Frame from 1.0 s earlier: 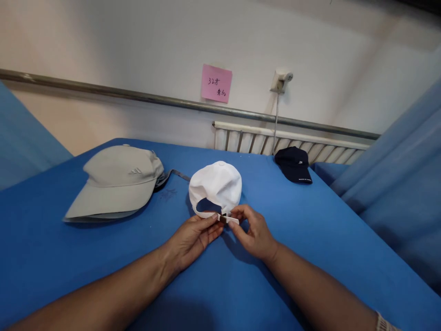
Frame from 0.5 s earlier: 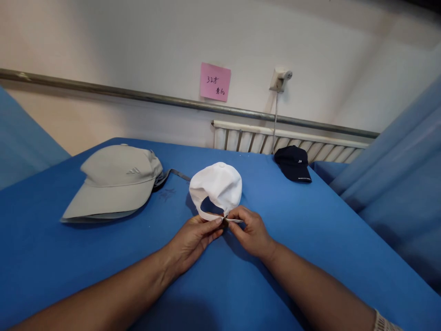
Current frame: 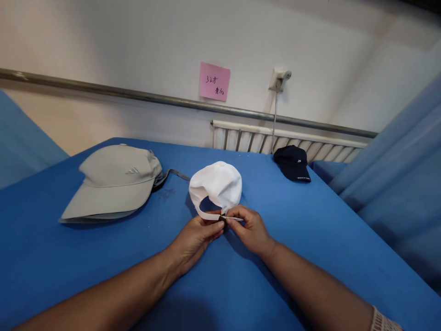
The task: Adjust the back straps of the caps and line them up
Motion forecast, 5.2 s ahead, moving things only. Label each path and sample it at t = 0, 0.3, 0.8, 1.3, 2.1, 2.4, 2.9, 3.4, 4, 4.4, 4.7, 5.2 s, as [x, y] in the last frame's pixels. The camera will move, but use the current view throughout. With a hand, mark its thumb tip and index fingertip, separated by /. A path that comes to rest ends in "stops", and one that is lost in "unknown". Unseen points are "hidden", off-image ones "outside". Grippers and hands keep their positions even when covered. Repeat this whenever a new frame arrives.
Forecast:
left hand: [227, 223]/[224, 213] [226, 220]/[224, 214] [226, 217]/[223, 215] [224, 216]/[223, 214] [224, 218]/[224, 214] [225, 219]/[224, 215] [225, 219]/[225, 217] [223, 216]/[223, 228] [224, 221]/[220, 218] stops

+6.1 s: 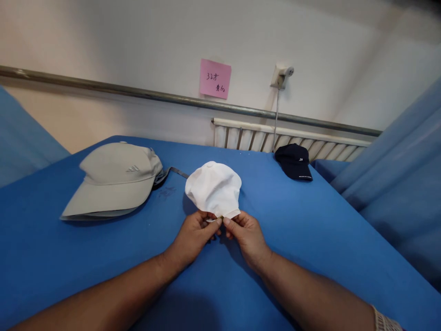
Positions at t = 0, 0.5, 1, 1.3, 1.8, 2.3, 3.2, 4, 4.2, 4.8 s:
white CK baseball cap: [214, 188] [211, 190] [213, 202] [203, 202] [194, 198] [207, 208] [225, 211] stops
left hand: [225, 219]/[221, 221] [217, 222]/[223, 217] [195, 234]/[202, 231] [180, 222]/[184, 217] [164, 194]/[166, 203] [189, 209]/[182, 225] [191, 190]/[196, 187] [191, 187]/[192, 180] [183, 186]/[181, 183] [192, 196]/[194, 190]
right hand: [224, 219]/[225, 222] [246, 199]/[241, 205] [253, 196]/[255, 194] [243, 206]/[242, 198] [246, 205]/[244, 201] [255, 198]/[255, 193] [253, 204]/[248, 201] [250, 204]/[246, 201] [251, 204]/[247, 201] [254, 204]/[250, 200]

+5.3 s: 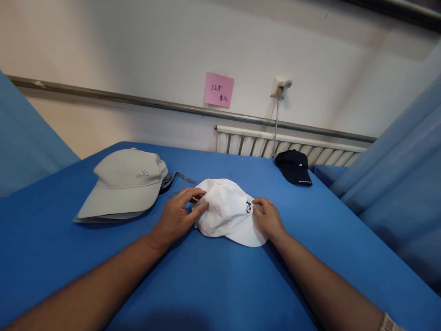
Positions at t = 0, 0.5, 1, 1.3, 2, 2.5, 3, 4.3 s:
white CK baseball cap: [229, 211] [223, 216] [222, 216] [219, 219] [208, 232] [209, 231] [209, 231] [220, 228]
left hand: [206, 203]/[205, 194] [190, 192]/[189, 187] [201, 228]/[196, 213] [194, 222]/[190, 214] [191, 197]/[189, 194] [193, 197]/[192, 197] [194, 199]/[193, 197] [200, 205]/[200, 204]
right hand: [256, 207]/[253, 203] [253, 210]/[253, 213] [253, 211]/[252, 212] [252, 214]/[254, 216] [242, 216]/[241, 218] [234, 208]/[231, 208] [230, 210]/[225, 203] [246, 205]/[242, 204]

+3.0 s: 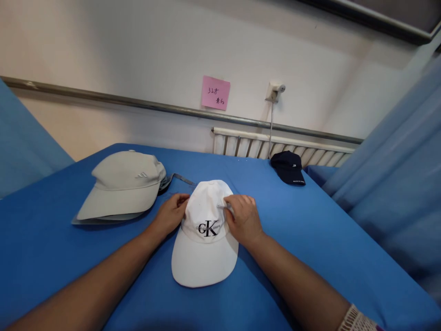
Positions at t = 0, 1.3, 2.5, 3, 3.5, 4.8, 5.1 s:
white CK baseball cap: [207, 230] [218, 226] [220, 225] [219, 223] [223, 223] stops
left hand: [193, 199]/[191, 198] [199, 205]/[198, 204] [197, 204]/[195, 209] [198, 203]/[195, 209] [199, 204]/[196, 210] [202, 209]/[198, 209] [208, 218]/[212, 215]
right hand: [228, 209]/[223, 203] [243, 204]/[239, 204] [252, 201]/[249, 197] [245, 202]/[242, 202] [246, 200]/[248, 194] [243, 220]/[241, 220] [238, 226]/[233, 223]

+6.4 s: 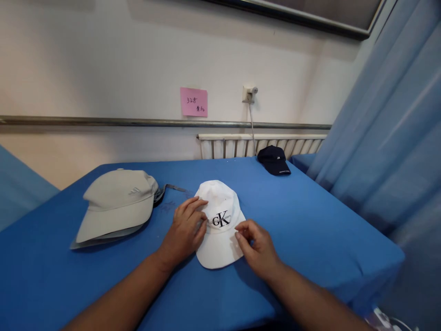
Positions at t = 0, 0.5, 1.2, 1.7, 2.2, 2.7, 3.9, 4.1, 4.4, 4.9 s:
white CK baseball cap: [220, 222] [220, 222] [219, 223] [220, 223] [221, 212] [275, 180] [305, 184] [306, 185] [307, 189] [307, 189]
left hand: [204, 221]/[207, 222] [200, 218]/[202, 218] [197, 214]/[196, 218] [197, 214]/[196, 219] [195, 213]/[195, 215] [197, 214]/[196, 216] [203, 226]/[203, 227] [204, 228]/[204, 227] [203, 231]/[205, 229] [149, 202]/[144, 194]
right hand: [238, 236]/[237, 236] [245, 275]/[242, 270] [239, 206]/[241, 206] [241, 265]/[237, 270] [242, 234]/[248, 240] [294, 208]/[299, 210] [325, 209]/[328, 206] [325, 212]/[329, 208] [316, 220]/[319, 215] [212, 227]/[208, 216]

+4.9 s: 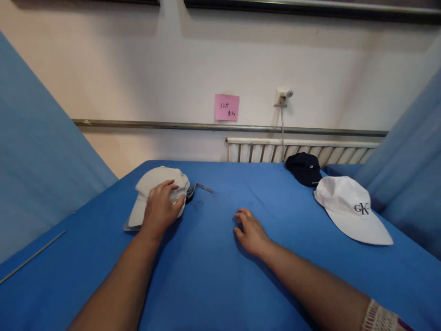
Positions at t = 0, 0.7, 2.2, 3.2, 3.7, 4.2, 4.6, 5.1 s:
beige baseball cap: [158, 190] hidden [240, 194] [241, 198] [246, 194] [247, 199] [246, 201] [243, 203]
right hand: [237, 229]/[233, 217] [245, 235]/[238, 230] [248, 234]/[239, 227] [244, 221]/[244, 208] [247, 216]/[242, 210] [273, 225]/[272, 227] [259, 219]/[260, 212] [265, 216]/[262, 215]

